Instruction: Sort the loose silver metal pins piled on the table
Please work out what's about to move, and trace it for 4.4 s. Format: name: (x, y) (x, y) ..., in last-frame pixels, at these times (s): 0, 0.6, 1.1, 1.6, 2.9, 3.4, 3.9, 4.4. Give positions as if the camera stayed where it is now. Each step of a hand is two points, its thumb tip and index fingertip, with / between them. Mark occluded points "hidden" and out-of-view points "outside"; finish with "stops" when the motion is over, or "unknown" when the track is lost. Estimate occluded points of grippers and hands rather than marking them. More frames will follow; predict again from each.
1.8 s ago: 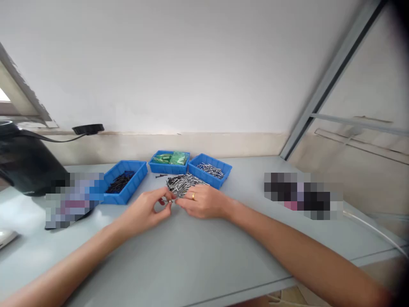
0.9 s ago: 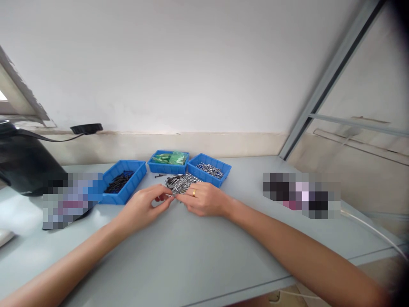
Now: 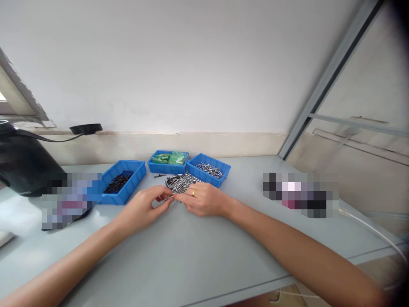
small bunch of silver metal pins: (169, 198) (168, 198) (169, 198) (170, 198) (173, 201) (178, 201) stops
left hand: (172, 199)/(172, 200) (171, 199)/(171, 200) (171, 199)/(172, 198) (171, 199)/(174, 197) (172, 203)/(174, 204) (172, 206)/(170, 212) (172, 203)/(174, 206) (171, 202)/(175, 203)
right hand: (187, 201)/(176, 197) (187, 201)/(176, 199) (188, 199)/(175, 195) (187, 201)/(175, 198) (184, 200)/(189, 202) (187, 200)/(191, 203) (184, 193)/(186, 200) (185, 199)/(185, 203)

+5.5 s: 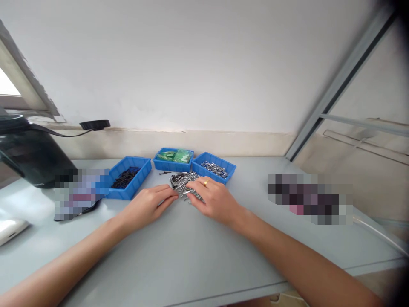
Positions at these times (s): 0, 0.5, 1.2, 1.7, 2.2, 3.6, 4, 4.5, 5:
left hand: (174, 198)/(176, 202) (174, 196)/(177, 198) (174, 204)/(179, 202) (175, 203)/(179, 203) (180, 209)/(180, 213) (173, 198)/(177, 197) stops
right hand: (189, 195)/(186, 188) (187, 205)/(185, 206) (197, 193)/(196, 196) (195, 201)/(197, 205) (188, 209)/(182, 210) (189, 197)/(190, 201) (187, 197)/(185, 199) (187, 199)/(191, 202) (188, 196)/(188, 197)

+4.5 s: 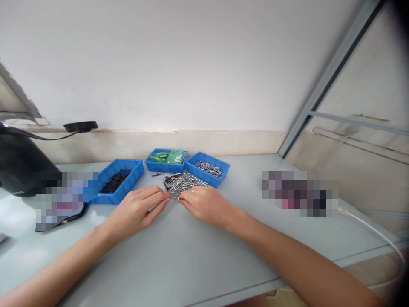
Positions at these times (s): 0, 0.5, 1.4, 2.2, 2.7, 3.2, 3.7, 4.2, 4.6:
small bunch of silver metal pins: (171, 198) (172, 197) (170, 198) (171, 198) (173, 202) (172, 195) (174, 203) (175, 207) (167, 202)
left hand: (165, 200)/(171, 200) (166, 201)/(170, 201) (165, 200)/(169, 200) (166, 201)/(170, 201) (169, 205)/(170, 209) (165, 199)/(170, 198) (168, 206)/(175, 204) (169, 208)/(176, 208) (165, 206)/(169, 201)
right hand: (181, 200)/(185, 204) (181, 197)/(182, 199) (181, 200)/(186, 203) (181, 199)/(184, 202) (180, 204)/(179, 204) (182, 196)/(183, 198) (181, 202)/(184, 205) (177, 209)/(184, 208) (177, 207)/(179, 204)

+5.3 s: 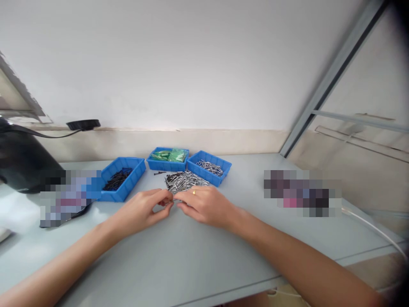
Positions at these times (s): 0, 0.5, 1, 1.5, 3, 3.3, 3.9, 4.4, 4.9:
small bunch of silver metal pins: (171, 202) (170, 199) (172, 196) stops
left hand: (169, 206)/(170, 206) (172, 203)/(173, 199) (170, 200)/(172, 199) (168, 196)/(170, 195) (169, 199)/(170, 200) stops
right hand: (179, 206)/(176, 200) (184, 198)/(185, 200) (185, 197)/(186, 199) (183, 202)/(183, 203) (185, 203)/(186, 204) (184, 207)/(187, 207) (184, 200)/(184, 202) stops

